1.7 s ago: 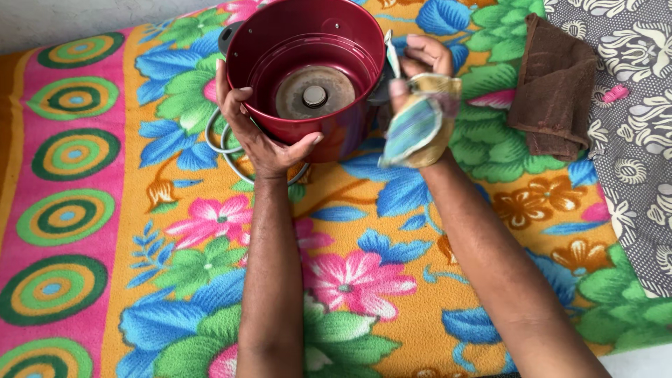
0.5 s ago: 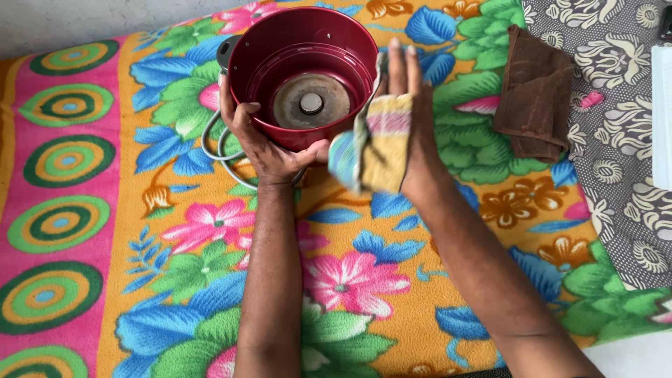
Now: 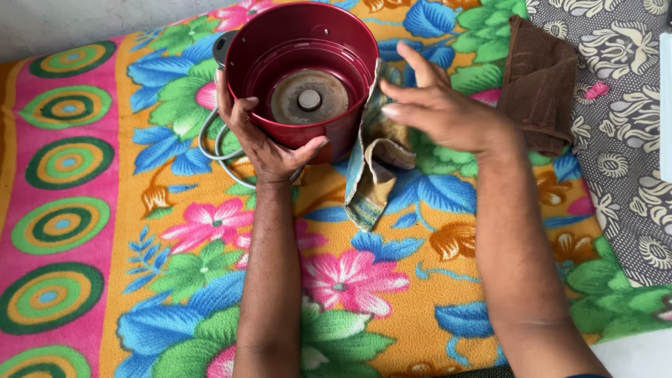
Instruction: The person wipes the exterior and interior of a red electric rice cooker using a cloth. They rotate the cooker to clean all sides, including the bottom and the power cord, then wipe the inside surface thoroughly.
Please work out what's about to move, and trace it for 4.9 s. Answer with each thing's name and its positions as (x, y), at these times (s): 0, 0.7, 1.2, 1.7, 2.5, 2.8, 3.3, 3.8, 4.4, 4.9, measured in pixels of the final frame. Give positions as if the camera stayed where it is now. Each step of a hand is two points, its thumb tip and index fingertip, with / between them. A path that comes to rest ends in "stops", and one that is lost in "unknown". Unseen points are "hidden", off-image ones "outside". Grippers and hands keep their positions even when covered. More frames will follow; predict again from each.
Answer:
red electric rice cooker: (303, 80) (300, 76) (297, 76) (297, 82) (296, 76) (294, 78) (282, 79) (306, 68) (288, 78) (288, 80)
yellow and blue striped cloth: (376, 152) (382, 151) (385, 156) (386, 156) (367, 134) (355, 119) (328, 126) (338, 131) (331, 151) (329, 156)
left hand: (326, 140)/(251, 98) (329, 106)/(276, 113) (367, 136)/(297, 119) (379, 151)/(340, 157) (328, 130)/(334, 134) (372, 143)/(346, 119) (342, 144)/(316, 131) (344, 140)/(303, 118) (340, 129)/(282, 111) (337, 128)/(287, 120)
right hand: (386, 117)/(377, 92) (373, 85)/(377, 78) (378, 82)/(379, 87) (381, 69)/(382, 81) (397, 58)/(408, 54) (363, 135)/(366, 111) (333, 130)/(335, 130) (366, 91)/(367, 85) (318, 140)/(320, 122) (322, 139)/(352, 106)

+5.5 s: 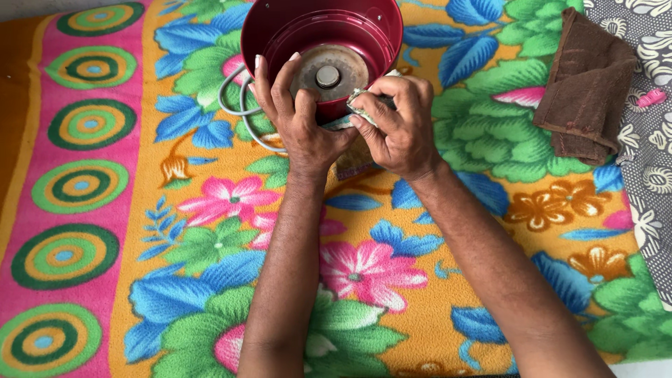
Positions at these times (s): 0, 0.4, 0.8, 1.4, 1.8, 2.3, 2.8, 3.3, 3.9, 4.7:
red electric rice cooker: (322, 57) (323, 56) (322, 55) (323, 54) (326, 56) (321, 49) (320, 50) (327, 47) (332, 47) (322, 48)
left hand: (362, 98)/(318, 94) (369, 104)/(319, 103) (361, 96)/(318, 101) (372, 106)/(316, 102) (370, 109)/(318, 106) (367, 117)/(318, 106) (363, 119)/(314, 103) (359, 106)/(316, 87) (355, 110)/(329, 87) (329, 127)/(241, 57)
right hand: (347, 118)/(354, 100) (349, 120)/(379, 94) (347, 115)/(353, 106) (352, 119)/(374, 95) (362, 126)/(372, 101) (403, 115)/(415, 74) (406, 102)/(412, 69) (383, 98)/(406, 68) (360, 119)/(391, 73) (394, 66)/(386, 59)

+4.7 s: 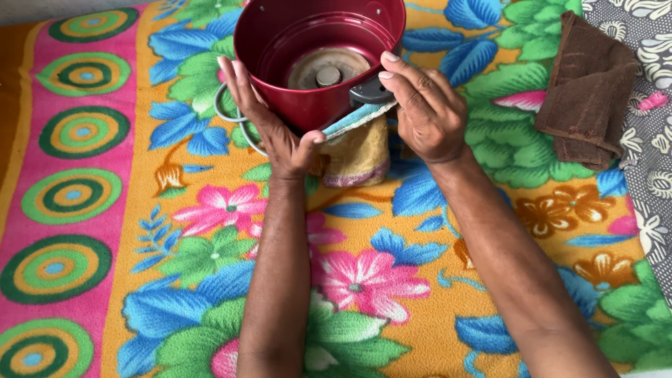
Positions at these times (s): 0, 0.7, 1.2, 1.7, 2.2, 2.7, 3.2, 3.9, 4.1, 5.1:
red electric rice cooker: (320, 59) (357, 58) (366, 63) (357, 59) (362, 60) (361, 60) (359, 64) (347, 73) (331, 64) (336, 65)
yellow and blue striped cloth: (357, 145) (404, 105) (396, 106) (407, 53) (391, 75) (387, 67) (408, 109) (432, 49) (410, 57) (402, 47)
left hand: (329, 139)/(237, 68) (377, 142)/(301, 39) (379, 137)/(299, 44) (353, 101)/(308, 46) (344, 99)/(307, 48) (358, 111)/(322, 56) (345, 120)/(311, 67) (350, 174)/(270, 67) (334, 153)/(289, 73) (352, 156)/(266, 62)
right hand: (394, 77)/(386, 70) (448, 38)/(462, 51) (443, 50)/(440, 27) (357, 87)/(382, 22) (347, 101)/(380, 57) (356, 76)/(409, 1) (445, 73)/(438, 65) (410, 102)/(404, 102) (357, 130)/(361, 133) (350, 114)/(344, 112)

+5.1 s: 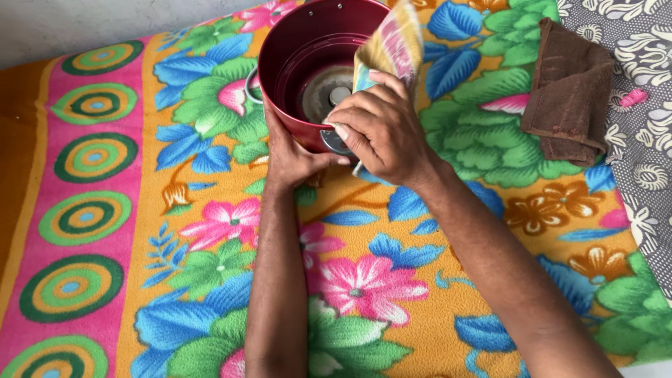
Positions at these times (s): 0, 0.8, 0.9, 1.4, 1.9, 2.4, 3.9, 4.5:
red electric rice cooker: (328, 80) (326, 77) (330, 77) (318, 84) (302, 100) (309, 100) (316, 85) (311, 87)
yellow and blue striped cloth: (386, 61) (352, 94) (349, 113) (382, 79) (462, 35) (405, 87) (366, 135) (437, 93)
left hand: (347, 165)/(262, 81) (287, 106)/(240, 74) (290, 105)/(242, 74) (274, 116)/(239, 79) (215, 113)/(231, 80) (209, 97)/(229, 87) (311, 113)/(247, 80) (305, 118)/(237, 83)
right hand: (342, 125)/(337, 123) (336, 162)/(310, 122) (329, 151)/(304, 127) (386, 111)/(409, 52) (453, 54)/(453, 39) (390, 106)/(380, 91) (349, 107)/(356, 95) (437, 62)/(430, 55)

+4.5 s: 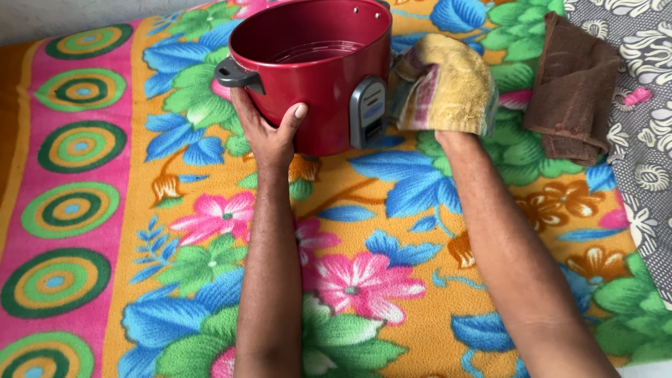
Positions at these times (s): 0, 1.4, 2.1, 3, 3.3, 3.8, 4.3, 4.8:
red electric rice cooker: (313, 76) (306, 73) (297, 72) (310, 76) (305, 75) (303, 74) (310, 62) (314, 75)
yellow and blue striped cloth: (443, 86) (365, 80) (412, 80) (406, 95) (418, 73) (408, 94) (348, 120) (406, 97)
left hand: (306, 108)/(236, 70) (296, 104)/(230, 74) (264, 83)/(218, 69) (294, 112)/(234, 77) (285, 104)/(229, 76) (278, 97)/(228, 73) (294, 82)/(233, 67) (293, 108)/(237, 71)
right hand: (444, 54)/(437, 46) (332, 136)/(350, 94) (422, 81)/(425, 52) (410, 80)/(416, 54) (390, 129)/(391, 97) (368, 132)/(366, 108) (312, 164)/(329, 125) (380, 117)/(377, 103)

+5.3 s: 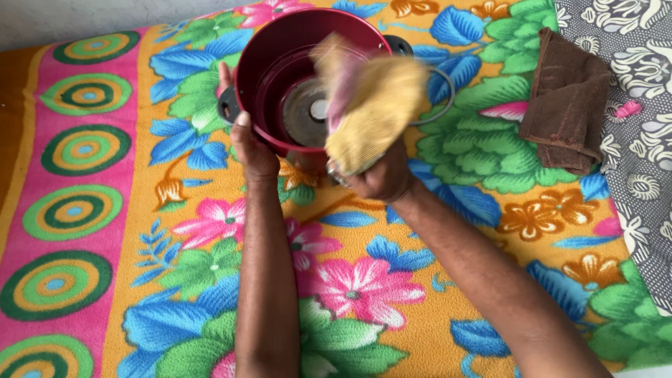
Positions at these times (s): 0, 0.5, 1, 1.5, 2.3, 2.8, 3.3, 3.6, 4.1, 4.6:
red electric rice cooker: (315, 90) (314, 95) (321, 98) (305, 101) (320, 108) (316, 102) (325, 101) (329, 102) (331, 111) (338, 115)
yellow and blue striped cloth: (368, 105) (340, 134) (350, 120) (284, 159) (302, 191) (343, 98) (289, 131) (374, 98) (364, 61) (347, 124)
left hand: (247, 121)/(224, 73) (296, 131)/(264, 65) (319, 135)/(294, 64) (237, 137)/(219, 81) (232, 125)/(249, 79) (236, 120)/(247, 73) (244, 118)/(255, 74) (252, 117)/(259, 69) (268, 120)/(277, 66) (275, 126)/(285, 70)
right hand: (334, 158)/(341, 141) (345, 143)/(347, 137) (377, 102)/(373, 101) (312, 183)/(310, 175) (328, 195)/(306, 181) (364, 86)/(375, 76) (295, 148)/(283, 129) (391, 130)/(393, 128) (394, 94)/(386, 61) (373, 95)/(356, 101)

